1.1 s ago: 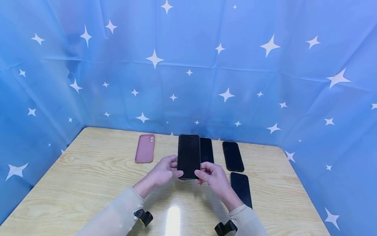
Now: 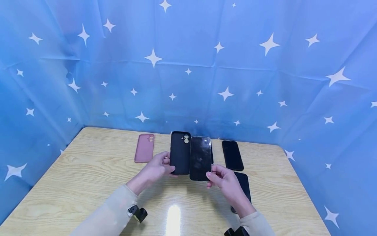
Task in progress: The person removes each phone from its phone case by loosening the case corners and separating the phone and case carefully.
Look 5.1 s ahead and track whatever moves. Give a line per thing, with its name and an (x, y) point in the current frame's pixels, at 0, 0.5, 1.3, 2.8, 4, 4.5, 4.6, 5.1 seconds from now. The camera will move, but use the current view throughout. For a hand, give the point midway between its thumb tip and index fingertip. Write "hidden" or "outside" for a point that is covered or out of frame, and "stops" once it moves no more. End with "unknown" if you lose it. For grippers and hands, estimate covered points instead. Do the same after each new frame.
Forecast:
black smartphone: (201, 159) (210, 166) (214, 178) (215, 187) stops
black phone case: (180, 153) (180, 153) (181, 152) (181, 154) (178, 153) (176, 151) (176, 150) (174, 148)
left hand: (180, 164) (179, 164) (178, 163) (178, 165) (177, 164) (175, 160) (175, 159) (173, 156)
right hand: (214, 176) (223, 183) (226, 194) (228, 202) (228, 199) (224, 186) (223, 183) (219, 177)

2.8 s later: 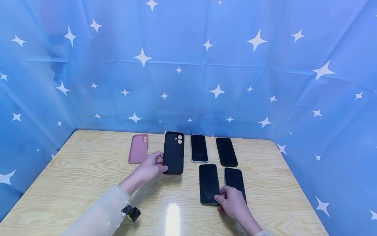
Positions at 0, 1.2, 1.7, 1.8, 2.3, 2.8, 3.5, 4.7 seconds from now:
black phone case: (173, 153) (171, 152) (169, 150) (169, 149) (166, 147) (165, 147) (165, 149) (164, 145)
left hand: (172, 164) (170, 163) (169, 159) (169, 158) (167, 155) (165, 154) (162, 154) (164, 149)
right hand: (222, 198) (222, 195) (218, 182) (216, 180) (213, 174) (211, 173) (213, 171) (216, 163)

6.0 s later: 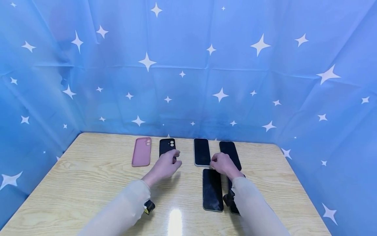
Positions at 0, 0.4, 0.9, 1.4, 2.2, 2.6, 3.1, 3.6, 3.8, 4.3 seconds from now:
smartphone with smudged screen: (202, 152) (202, 152) (202, 152) (202, 152) (200, 152) (197, 151) (194, 152) (189, 152) (188, 153) (186, 158)
light blue phone case: (202, 153) (202, 153) (202, 153) (202, 153) (200, 152) (197, 152) (194, 153) (189, 152) (188, 154) (186, 158)
left hand: (185, 157) (187, 157) (187, 158) (187, 156) (185, 157) (187, 158) (190, 161) (189, 163) (188, 164) (184, 171)
right hand: (216, 163) (218, 164) (217, 163) (215, 162) (214, 160) (211, 162) (209, 166) (204, 168) (202, 170) (201, 171)

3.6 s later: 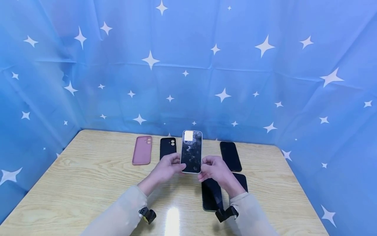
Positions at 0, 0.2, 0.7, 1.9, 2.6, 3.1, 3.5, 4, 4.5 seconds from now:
smartphone with smudged screen: (191, 151) (190, 153) (188, 157) (189, 166) (188, 166) (187, 163) (187, 160) (184, 156) (182, 152)
light blue phone case: (191, 152) (190, 153) (188, 158) (189, 167) (188, 167) (187, 163) (187, 161) (184, 156) (182, 152)
left hand: (190, 163) (189, 164) (186, 170) (183, 179) (182, 178) (182, 175) (182, 173) (181, 168) (180, 164)
right hand: (205, 168) (204, 170) (202, 171) (206, 151) (204, 150) (204, 147) (203, 145) (199, 155) (195, 163)

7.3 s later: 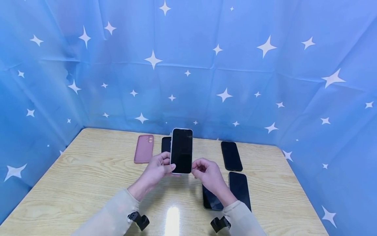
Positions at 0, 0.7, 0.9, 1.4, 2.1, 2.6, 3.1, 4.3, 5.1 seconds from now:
smartphone with smudged screen: (182, 151) (185, 152) (185, 153) (189, 151) (193, 155) (195, 160) (190, 172) (186, 186) (186, 186)
light blue phone case: (181, 151) (183, 152) (184, 153) (175, 151) (174, 149) (171, 146) stops
left hand: (181, 162) (183, 164) (183, 165) (178, 164) (174, 160) (171, 157) stops
right hand: (197, 170) (196, 170) (197, 170) (201, 169) (206, 172) (206, 178) (202, 188) (196, 201) (197, 204)

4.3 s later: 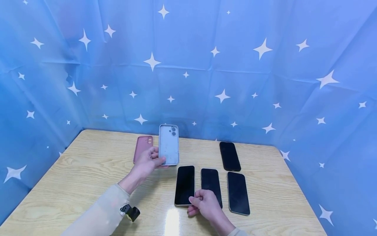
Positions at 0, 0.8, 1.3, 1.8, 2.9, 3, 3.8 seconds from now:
light blue phone case: (168, 145) (169, 145) (171, 145) (174, 144) (182, 147) (183, 147) (188, 150)
left hand: (169, 156) (169, 157) (170, 156) (175, 154) (183, 153) (184, 153) (189, 155)
right hand: (195, 201) (196, 204) (198, 202) (212, 190) (238, 171) (239, 170) (246, 167)

